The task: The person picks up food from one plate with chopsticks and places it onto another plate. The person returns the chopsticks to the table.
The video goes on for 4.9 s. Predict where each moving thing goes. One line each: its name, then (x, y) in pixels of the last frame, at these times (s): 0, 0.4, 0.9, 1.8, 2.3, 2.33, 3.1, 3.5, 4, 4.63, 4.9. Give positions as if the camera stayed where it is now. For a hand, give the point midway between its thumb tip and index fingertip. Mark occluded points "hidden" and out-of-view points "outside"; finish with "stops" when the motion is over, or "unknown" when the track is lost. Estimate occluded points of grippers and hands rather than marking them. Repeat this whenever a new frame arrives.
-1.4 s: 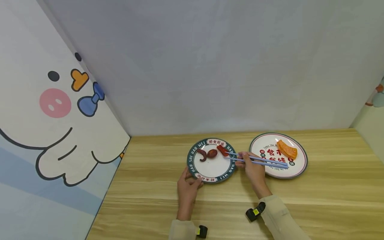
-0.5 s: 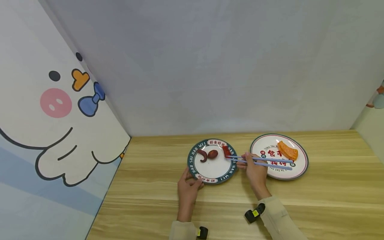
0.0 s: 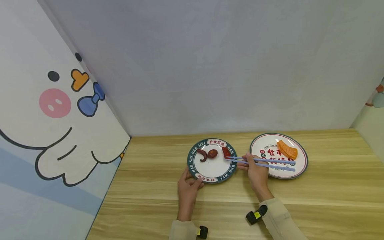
pair of light blue chopsticks: (261, 162) (262, 163) (265, 164) (269, 165) (273, 163) (274, 163) (284, 164) (291, 164) (299, 165) (307, 166) (309, 166)
red meat piece: (226, 153) (227, 153) (228, 153) (230, 153) (233, 150) (234, 150) (243, 148) (249, 147) (257, 147) (265, 146) (268, 147)
right hand: (240, 152) (241, 152) (243, 152) (247, 152) (251, 151) (251, 151) (261, 150) (268, 149) (275, 150) (282, 150) (284, 150)

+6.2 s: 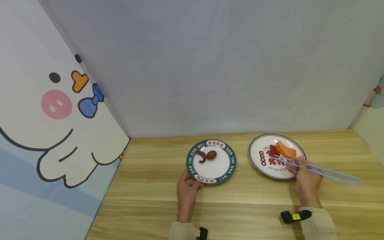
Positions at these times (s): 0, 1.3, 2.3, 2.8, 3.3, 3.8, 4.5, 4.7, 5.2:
pair of light blue chopsticks: (314, 169) (319, 168) (303, 163) (288, 163) (276, 164) (265, 164) (256, 162) (253, 161) (248, 160)
right hand: (290, 153) (292, 151) (276, 149) (261, 150) (251, 153) (242, 153) (234, 152) (232, 152) (228, 152)

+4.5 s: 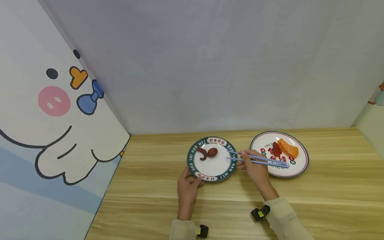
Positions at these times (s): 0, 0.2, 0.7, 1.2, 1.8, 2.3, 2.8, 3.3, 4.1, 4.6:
pair of light blue chopsticks: (257, 160) (255, 160) (250, 158) (244, 157) (240, 156) (237, 156) (233, 156) (231, 156) (228, 159) (236, 155)
right hand: (235, 150) (233, 150) (229, 150) (225, 149) (220, 149) (218, 149) (215, 149) (213, 151) (210, 155) (217, 150)

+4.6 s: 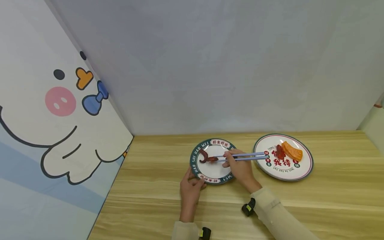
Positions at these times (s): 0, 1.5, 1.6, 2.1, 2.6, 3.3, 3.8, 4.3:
pair of light blue chopsticks: (239, 157) (254, 159) (256, 159) (262, 162) (265, 164) (271, 166) (277, 165) (284, 165)
round brown mushroom-like food piece: (212, 159) (218, 157) (219, 157) (222, 157) (225, 157) (231, 157) (236, 155) (242, 154)
right hand: (220, 152) (234, 150) (235, 150) (238, 151) (241, 152) (247, 152) (253, 152) (259, 151)

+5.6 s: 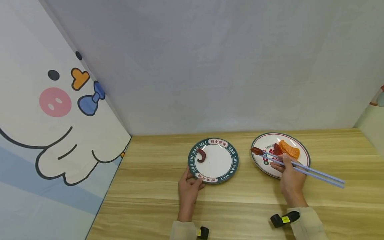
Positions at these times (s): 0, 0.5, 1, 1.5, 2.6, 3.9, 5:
pair of light blue chopsticks: (302, 169) (310, 170) (315, 171) (323, 175) (334, 176) (334, 175) (338, 177)
round brown mushroom-like food piece: (257, 151) (264, 150) (268, 151) (276, 153) (285, 154) (286, 157) (284, 162)
right hand: (275, 151) (282, 151) (287, 152) (294, 154) (303, 155) (303, 156) (306, 157)

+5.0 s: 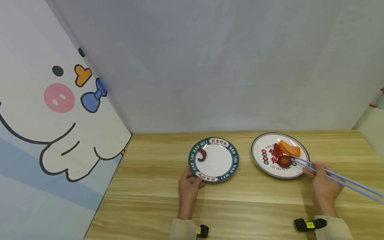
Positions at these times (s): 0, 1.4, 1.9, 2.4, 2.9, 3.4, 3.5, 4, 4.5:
pair of light blue chopsticks: (336, 177) (333, 174) (316, 171) (303, 170) (287, 170) (276, 168) (274, 168) (264, 168) (257, 167)
right hand: (306, 157) (302, 153) (287, 152) (276, 152) (262, 154) (252, 154) (251, 154) (242, 154) (236, 154)

